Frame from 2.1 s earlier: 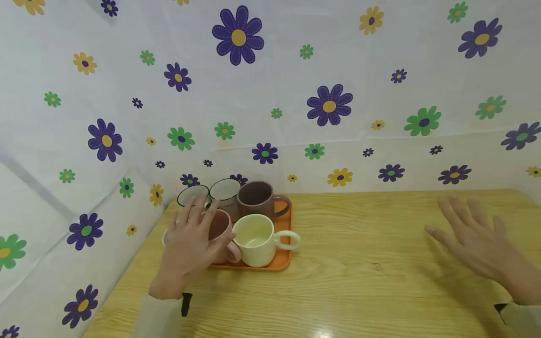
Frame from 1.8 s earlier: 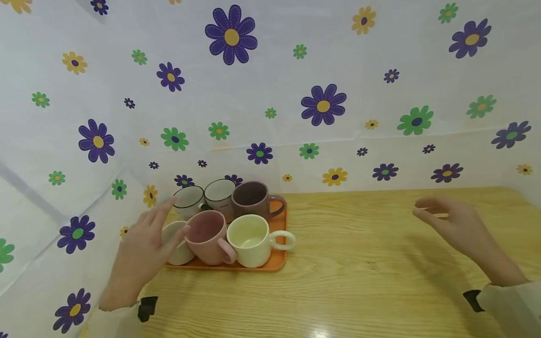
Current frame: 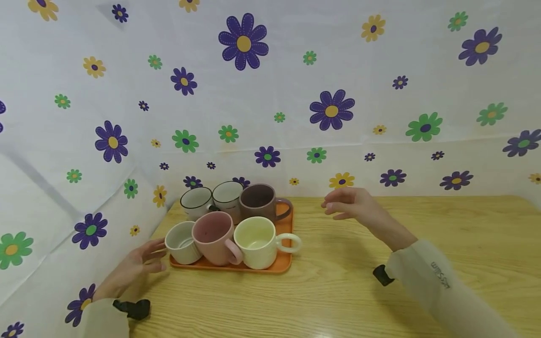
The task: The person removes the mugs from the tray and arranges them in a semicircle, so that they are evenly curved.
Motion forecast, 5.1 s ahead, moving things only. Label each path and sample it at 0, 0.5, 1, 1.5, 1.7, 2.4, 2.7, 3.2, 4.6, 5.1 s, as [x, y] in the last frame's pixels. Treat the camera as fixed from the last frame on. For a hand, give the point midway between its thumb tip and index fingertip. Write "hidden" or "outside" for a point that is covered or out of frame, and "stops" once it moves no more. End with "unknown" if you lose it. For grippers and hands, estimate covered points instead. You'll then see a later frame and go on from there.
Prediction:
cream mug with ring handle: [256, 242] [256, 242] [256, 242] [256, 242] [256, 242] [256, 242] [256, 241] [263, 240] [303, 232] [314, 235]
right hand: [325, 202] [314, 203] [303, 211] [294, 223] [292, 227] [280, 237] [280, 233] [287, 230] [328, 220] [337, 223]

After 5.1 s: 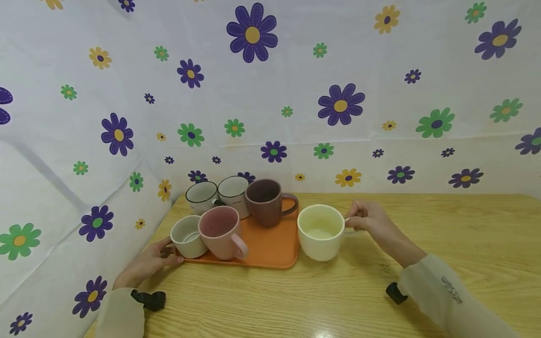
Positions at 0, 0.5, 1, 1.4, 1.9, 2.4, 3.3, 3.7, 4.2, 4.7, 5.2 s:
right hand: [345, 220] [350, 225] [348, 224] [345, 221] [345, 229] [349, 236] [344, 203] [332, 190] [307, 191] [287, 196] [273, 204]

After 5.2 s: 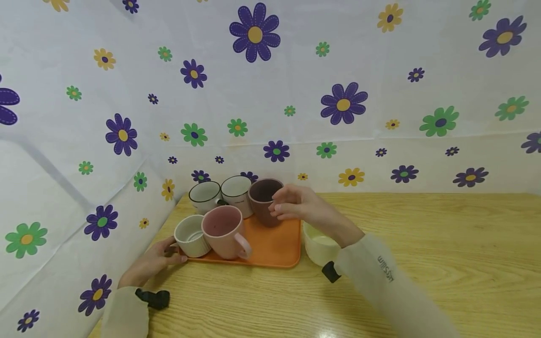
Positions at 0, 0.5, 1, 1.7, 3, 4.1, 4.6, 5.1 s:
pink mug: [224, 232] [224, 232] [224, 232] [224, 232] [227, 228] [252, 200] [262, 190] [278, 185]
right hand: [276, 203] [264, 214] [256, 225] [246, 236] [247, 225] [273, 198] [285, 188] [300, 183]

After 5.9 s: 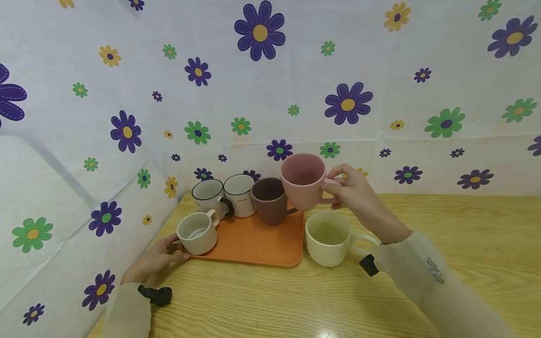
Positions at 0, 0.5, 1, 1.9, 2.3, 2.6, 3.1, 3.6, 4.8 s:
pink mug: [303, 182] [315, 183] [327, 185] [345, 200] [347, 205] stops
right hand: [325, 182] [335, 184] [345, 186] [360, 202] [364, 207] [367, 208] [366, 205] [366, 204] [356, 163]

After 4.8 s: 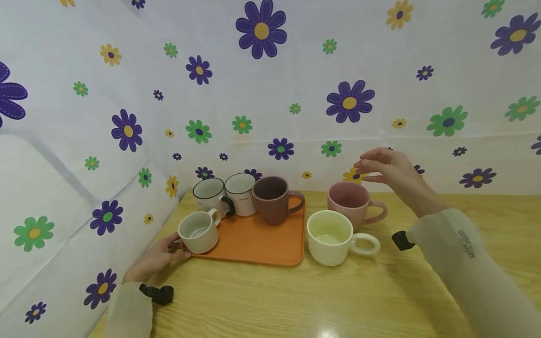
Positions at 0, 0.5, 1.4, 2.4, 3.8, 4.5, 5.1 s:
right hand: [357, 162] [336, 159] [284, 173] [245, 196] [222, 210] [220, 212] [223, 220]

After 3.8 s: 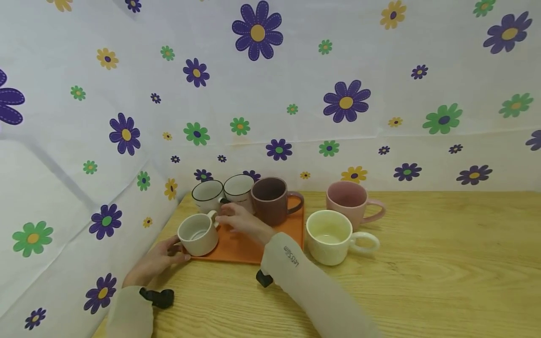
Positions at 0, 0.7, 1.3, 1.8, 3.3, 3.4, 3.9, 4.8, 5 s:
small off-white mug: [198, 235] [198, 235] [196, 235] [196, 235] [199, 224] [200, 222] [208, 215] [226, 191] [237, 183]
right hand: [221, 212] [219, 214] [222, 222] [218, 233] [221, 219] [222, 217] [230, 209] [249, 187] [258, 179]

